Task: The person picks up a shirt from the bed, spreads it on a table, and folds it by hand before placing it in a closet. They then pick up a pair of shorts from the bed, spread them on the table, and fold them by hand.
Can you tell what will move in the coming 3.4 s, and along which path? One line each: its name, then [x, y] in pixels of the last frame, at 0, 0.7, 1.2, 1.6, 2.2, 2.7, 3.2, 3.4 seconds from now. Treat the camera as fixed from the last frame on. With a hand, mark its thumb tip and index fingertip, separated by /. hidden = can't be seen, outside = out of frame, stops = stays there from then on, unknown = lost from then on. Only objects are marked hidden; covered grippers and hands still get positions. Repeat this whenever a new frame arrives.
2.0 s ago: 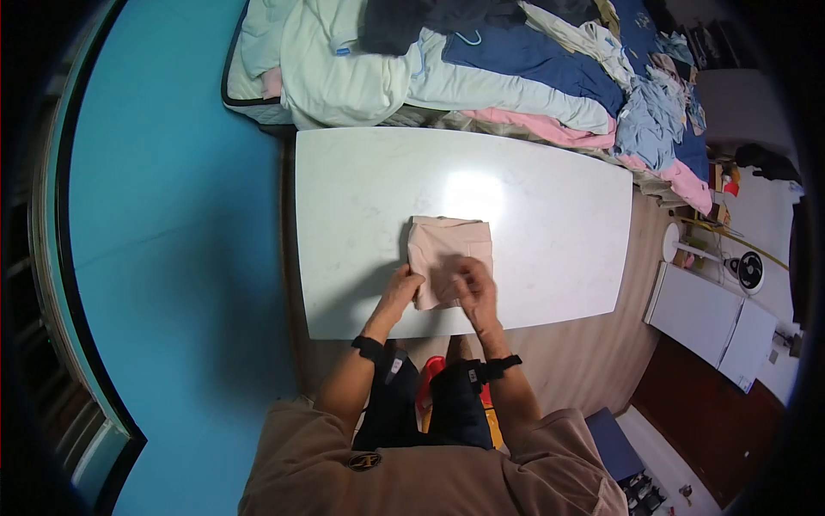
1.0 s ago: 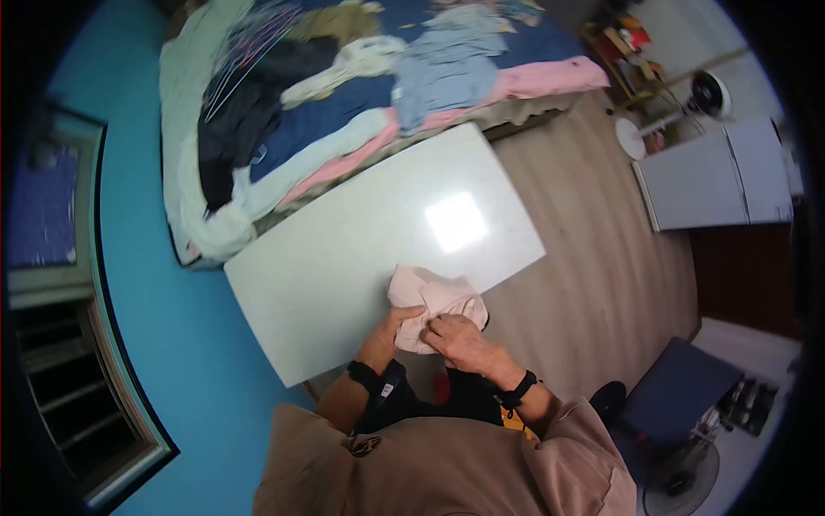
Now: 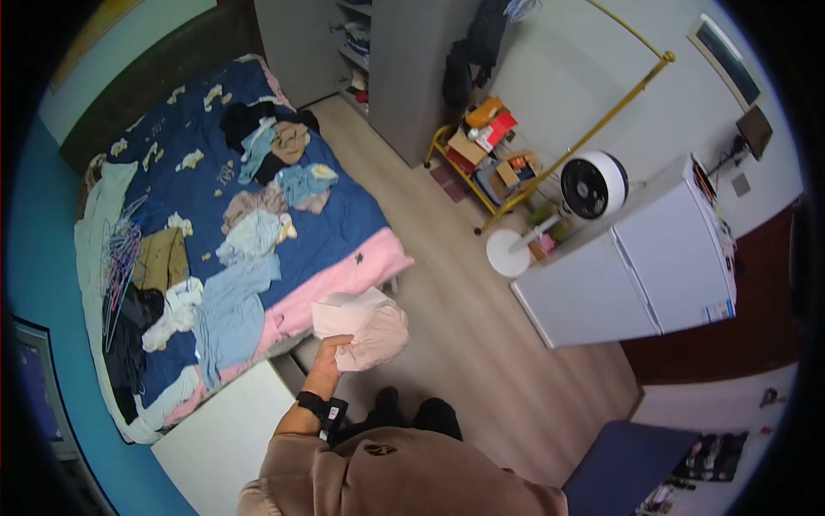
folded pale pink shirt: [362, 329] [329, 177] [332, 70] [333, 54] [338, 54] [363, 39] [385, 23] [386, 24]
left hand: [349, 338]/[354, 325] [326, 186]/[330, 183] [328, 73]/[329, 74] [329, 57]/[330, 57] [335, 55]/[338, 56] [361, 40]/[363, 41] [379, 30]/[386, 33] [380, 28]/[388, 29]
right hand: [485, 473]/[487, 472] [474, 169]/[472, 166] [414, 74]/[409, 73] [390, 54]/[384, 52] [386, 14]/[380, 12] [387, 15]/[384, 14] [374, 7]/[381, 5] [377, 4]/[383, 1]

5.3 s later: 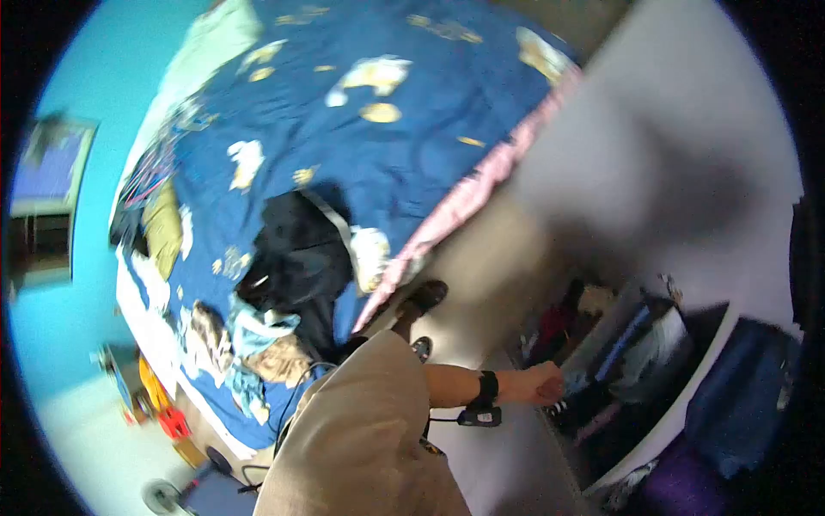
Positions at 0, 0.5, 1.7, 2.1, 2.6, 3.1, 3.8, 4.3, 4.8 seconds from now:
mauve satin shorts: [210, 334] [210, 334] [210, 334] [211, 336] [153, 369] [172, 465] [164, 478] [147, 466] [117, 452]

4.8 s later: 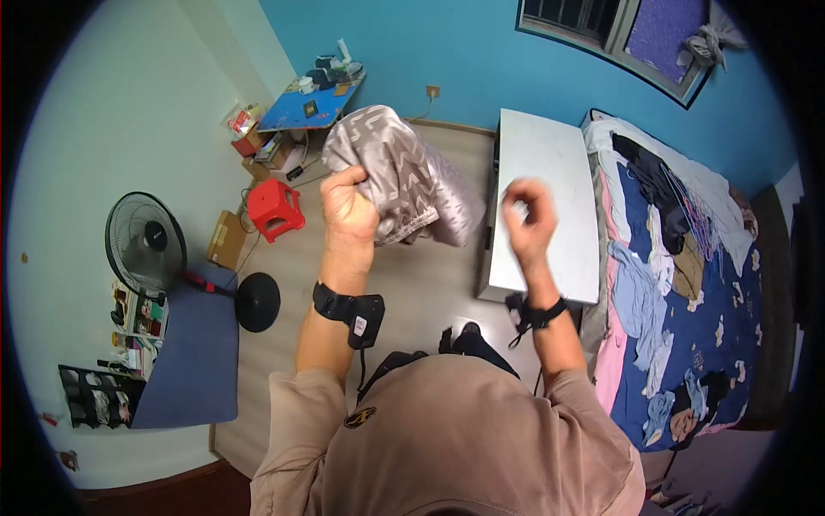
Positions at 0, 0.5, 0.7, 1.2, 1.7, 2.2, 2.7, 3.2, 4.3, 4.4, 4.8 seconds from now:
mauve satin shorts: [402, 178] [415, 134] [409, 137] [477, 141] [485, 141] [500, 139] [515, 136] [508, 112] [565, 170] [585, 175] [599, 186]
left hand: [357, 168]/[366, 133] [357, 105]/[360, 90] [341, 129]/[344, 121] [464, 123]/[453, 107] [477, 111]/[483, 111] [462, 92]/[468, 90] [460, 104]/[469, 109] [484, 89]/[492, 101] [603, 153]/[607, 156] [620, 158]/[624, 162] [596, 156]/[598, 156]
right hand: [501, 203]/[509, 174] [409, 168]/[407, 154] [437, 143]/[437, 143] [465, 105]/[468, 105] [521, 151]/[519, 144] [560, 179]/[564, 175] [499, 172]/[505, 173] [482, 140]/[486, 138] [586, 228]/[586, 229] [597, 226]/[596, 229] [538, 176]/[543, 182]

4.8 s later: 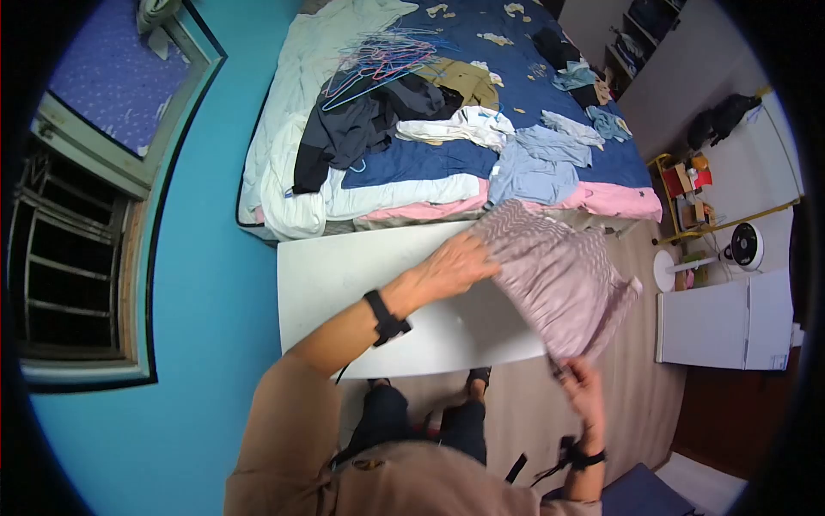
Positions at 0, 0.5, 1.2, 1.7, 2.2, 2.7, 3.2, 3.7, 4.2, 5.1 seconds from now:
mauve satin shorts: [557, 277] [417, 289] [415, 290] [415, 290] [415, 290] [418, 292] [432, 319] [431, 338] [430, 342] [426, 313]
left hand: [477, 272]/[485, 271] [360, 286]/[366, 273] [373, 324]/[368, 301] [375, 285]/[367, 263] [353, 267]/[350, 246] [347, 262]/[348, 258] [357, 334]/[361, 329] [366, 365]/[370, 356] [357, 358]/[363, 352] [362, 302]/[358, 290]
right hand: [560, 375]/[559, 363] [372, 358]/[372, 350] [467, 332]/[467, 313] [469, 270]/[470, 252] [473, 250]/[462, 233] [461, 233]/[452, 225] [496, 328]/[490, 322] [486, 371]/[476, 356] [487, 370]/[479, 364] [488, 299]/[500, 279]

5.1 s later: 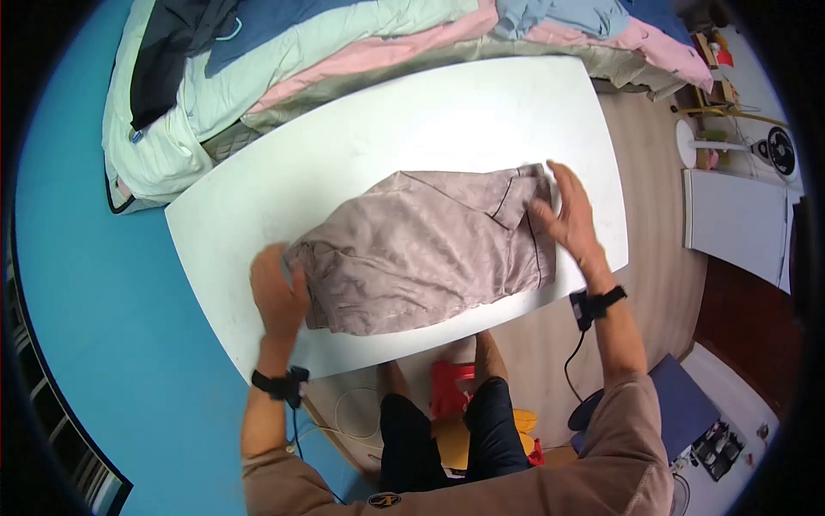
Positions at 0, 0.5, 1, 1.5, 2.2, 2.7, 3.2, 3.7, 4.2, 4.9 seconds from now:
mauve satin shorts: [423, 249] [421, 247] [434, 247] [434, 247] [434, 247] [434, 247] [434, 247] [434, 247] [452, 284] [445, 264]
left hand: [299, 265]/[285, 247] [342, 297]/[328, 266] [342, 308]/[325, 272] [354, 278]/[327, 242] [357, 277]/[326, 242] [361, 277]/[326, 242] [390, 313]/[377, 276] [361, 352]/[366, 313] [358, 333]/[365, 328] [330, 258]/[332, 258]
right hand: [534, 204]/[549, 163] [533, 188]/[530, 183] [540, 177]/[554, 154] [448, 242]/[444, 202] [423, 281]/[411, 242] [539, 239]/[547, 207] [512, 272]/[511, 239] [555, 301]/[540, 277] [566, 316]/[550, 306] [557, 209]/[554, 175]

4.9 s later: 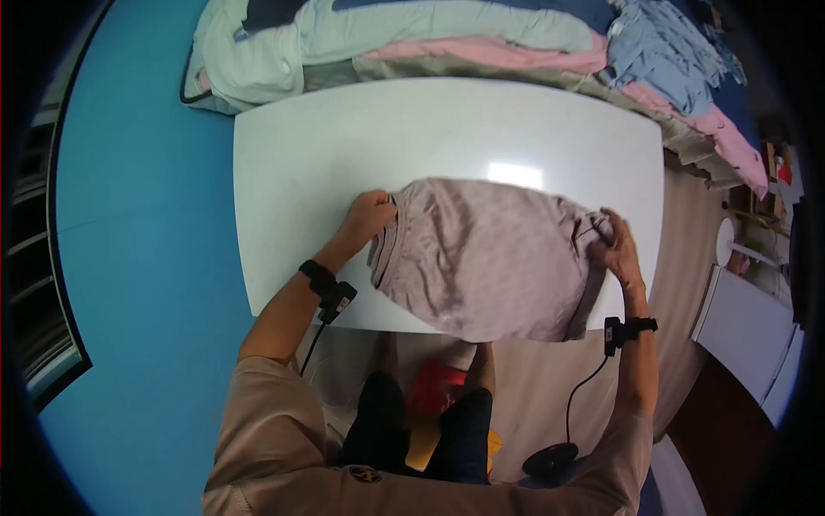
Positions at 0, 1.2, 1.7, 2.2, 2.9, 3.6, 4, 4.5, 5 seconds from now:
mauve satin shorts: [490, 258] [471, 243] [472, 253] [483, 252] [501, 255] [475, 256] [420, 240] [419, 240] [401, 233]
left hand: [388, 214]/[389, 216] [386, 221]/[398, 206] [377, 212]/[390, 195] [343, 216]/[357, 182] [423, 239]/[420, 197] [432, 271]/[437, 231] [392, 243]/[393, 210] [371, 195]/[374, 192] [358, 217]/[337, 167]
right hand: [600, 248]/[607, 217] [396, 224]/[397, 214] [451, 265]/[450, 236] [549, 268]/[559, 238] [587, 275]/[620, 250] [546, 300]/[549, 284] [375, 286]/[380, 258] [361, 298]/[375, 245] [446, 247]/[465, 208]

